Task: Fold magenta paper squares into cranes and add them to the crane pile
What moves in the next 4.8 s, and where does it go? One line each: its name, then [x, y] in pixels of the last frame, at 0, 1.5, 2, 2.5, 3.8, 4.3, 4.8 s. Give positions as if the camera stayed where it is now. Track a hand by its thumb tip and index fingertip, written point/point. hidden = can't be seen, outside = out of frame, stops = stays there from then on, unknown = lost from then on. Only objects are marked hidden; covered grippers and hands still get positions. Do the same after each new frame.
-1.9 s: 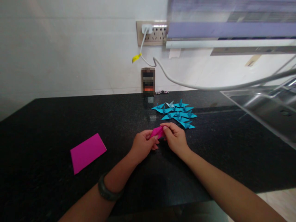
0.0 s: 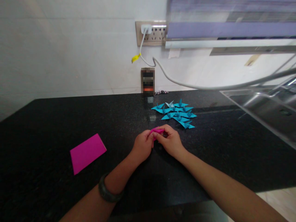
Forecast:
left hand: [155, 132]/[155, 140] [156, 133]/[155, 143] [155, 134]/[155, 144] [156, 133]/[157, 137] [162, 148]/[165, 137] [164, 140]/[163, 140] [158, 133]/[159, 135]
right hand: [155, 134]/[154, 131] [157, 131]/[158, 134] [169, 120]/[161, 131] [159, 130]/[162, 134] [161, 126]/[162, 132] [158, 131]/[161, 135] [158, 130]/[159, 130]

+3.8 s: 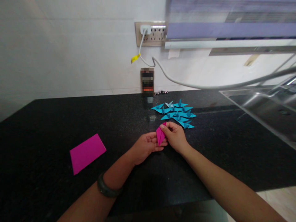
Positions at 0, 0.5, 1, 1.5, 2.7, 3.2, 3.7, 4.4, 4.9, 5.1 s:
partly folded magenta paper crane: [160, 134] [157, 133] [155, 132] [156, 134] [156, 134] [154, 132] [157, 132] [157, 128] [154, 130] [152, 131]
left hand: [162, 147]/[165, 137] [164, 139]/[162, 140] [157, 133]/[159, 135] [157, 132]/[157, 136] [159, 135]/[158, 139] [152, 128]/[154, 139] [154, 131]/[154, 137] [154, 131]/[152, 137] [152, 129]/[153, 130] [152, 129]/[152, 131]
right hand: [161, 126]/[162, 132] [158, 131]/[161, 135] [158, 130]/[159, 130] [157, 131]/[162, 135] [157, 131]/[159, 136] [154, 135]/[157, 139] [154, 135]/[158, 140] [164, 124]/[165, 129] [164, 126]/[159, 130] [158, 136]/[155, 133]

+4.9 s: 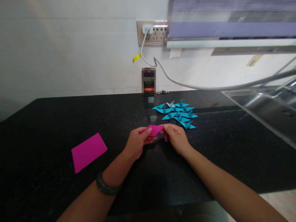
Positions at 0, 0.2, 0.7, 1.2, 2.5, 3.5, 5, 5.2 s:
partly folded magenta paper crane: [155, 130] [153, 131] [152, 133] [153, 133] [153, 134] [154, 135] [156, 138] [156, 138]
left hand: [153, 129]/[154, 130] [152, 129]/[153, 131] [155, 131]/[155, 131] [156, 132]/[156, 132] [160, 138]/[158, 133] [157, 133]/[155, 126] [157, 137]/[156, 136] [157, 136]/[157, 137]
right hand: [164, 126]/[160, 130] [159, 136]/[156, 133] [156, 139]/[153, 138] [157, 139]/[153, 140] [158, 137]/[159, 141] [162, 132]/[159, 135] [162, 137]/[156, 138] [162, 136]/[158, 137]

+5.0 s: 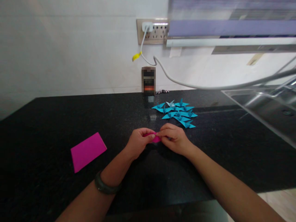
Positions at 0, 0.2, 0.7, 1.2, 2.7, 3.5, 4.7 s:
right hand: [162, 136]/[156, 137] [162, 135]/[158, 136] [161, 138]/[156, 139] [162, 136]/[157, 137] [160, 129]/[161, 123] [160, 132]/[158, 133] [160, 134]/[156, 134]

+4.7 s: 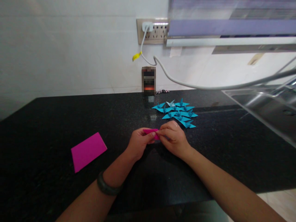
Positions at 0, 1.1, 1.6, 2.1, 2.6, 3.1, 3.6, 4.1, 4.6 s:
partly folded magenta paper crane: [154, 134] [154, 134] [154, 135] [154, 135] [153, 127] [154, 127] [154, 129] stops
left hand: [157, 133]/[156, 132] [157, 131]/[155, 133] [152, 126]/[154, 133] [156, 130]/[155, 131] [158, 133]/[158, 131] [154, 129]/[155, 132] [158, 132]/[158, 132] [154, 130]/[153, 129] [154, 130]/[153, 130]
right hand: [160, 134]/[156, 135] [157, 132]/[158, 135] [157, 133]/[159, 137] [158, 135]/[159, 138] [160, 131]/[158, 132] [159, 132]/[155, 132] [159, 131]/[158, 135] [159, 130]/[159, 129] [158, 129]/[159, 135]

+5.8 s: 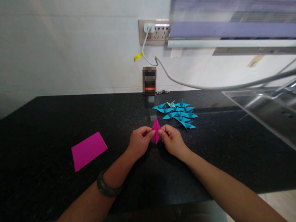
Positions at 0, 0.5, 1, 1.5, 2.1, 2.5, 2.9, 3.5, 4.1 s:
right hand: [159, 130]/[162, 137] [160, 129]/[159, 130] [161, 130]/[160, 129] [161, 130]/[161, 131] [161, 130]/[160, 133] [159, 131]/[155, 132] stops

